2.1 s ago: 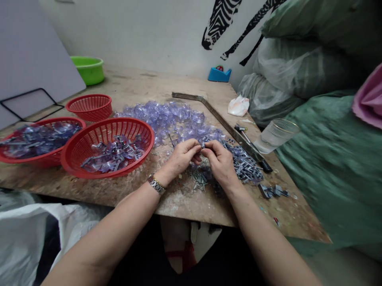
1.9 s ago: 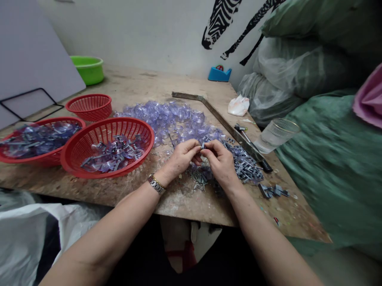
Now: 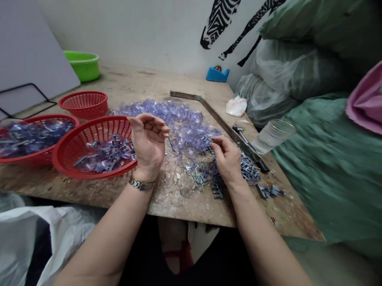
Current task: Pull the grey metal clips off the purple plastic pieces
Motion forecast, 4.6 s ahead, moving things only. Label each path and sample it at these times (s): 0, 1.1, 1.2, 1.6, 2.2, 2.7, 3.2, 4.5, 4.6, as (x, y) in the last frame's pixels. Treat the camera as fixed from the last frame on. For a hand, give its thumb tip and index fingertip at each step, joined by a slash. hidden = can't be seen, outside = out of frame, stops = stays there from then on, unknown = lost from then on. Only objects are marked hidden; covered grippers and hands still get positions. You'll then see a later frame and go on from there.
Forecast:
left hand: (129, 110)/(154, 119) (193, 147)/(194, 148) (194, 148)/(195, 147) (199, 154)/(198, 151) (194, 144)/(192, 148) (197, 145)/(193, 146) (197, 145)/(192, 146) (190, 144)/(190, 149) (191, 145)/(191, 149)
right hand: (213, 143)/(211, 141) (207, 143)/(208, 142) (207, 144)/(209, 144) (203, 146)/(207, 145) (209, 141)/(208, 140) (203, 143)/(206, 143) (202, 146)/(203, 146) stops

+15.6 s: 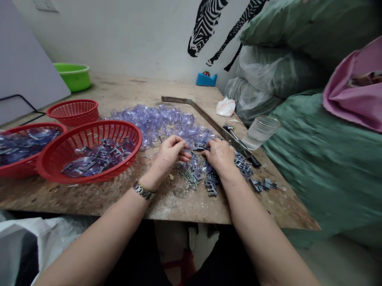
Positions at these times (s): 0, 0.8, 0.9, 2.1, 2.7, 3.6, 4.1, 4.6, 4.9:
grey metal clip: hidden (199, 146) (198, 147) (191, 144) (199, 138) (194, 142) (189, 144) stops
left hand: (189, 142)/(184, 145) (188, 144)/(184, 146) (187, 144)/(184, 146) (187, 146)/(184, 146) (183, 143)/(181, 144) (187, 142)/(182, 147) (187, 144)/(184, 148) (185, 147)/(184, 152) (185, 148)/(184, 155)
right hand: (204, 151)/(207, 148) (202, 146)/(201, 146) (203, 145)/(201, 145) (194, 148)/(189, 142) (195, 139)/(201, 141) (192, 145)/(196, 145) (190, 147)/(193, 148) (190, 147)/(194, 151) (189, 148)/(196, 153)

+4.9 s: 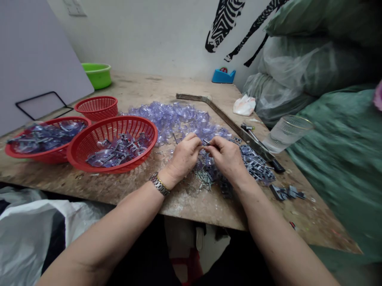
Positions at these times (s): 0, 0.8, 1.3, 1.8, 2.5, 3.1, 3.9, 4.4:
left hand: (201, 146)/(200, 153) (203, 145)/(201, 149) (203, 144)/(201, 150) (205, 147)/(202, 152) (211, 139)/(204, 145) (210, 138)/(204, 144) (204, 141)/(203, 144) (203, 143)/(202, 148)
right hand: (205, 146)/(212, 152) (203, 147)/(202, 145) (205, 146)/(205, 146) (207, 143)/(209, 148) (207, 144)/(206, 143) (207, 143)/(204, 141) (206, 143)/(207, 141) (205, 144)/(208, 145)

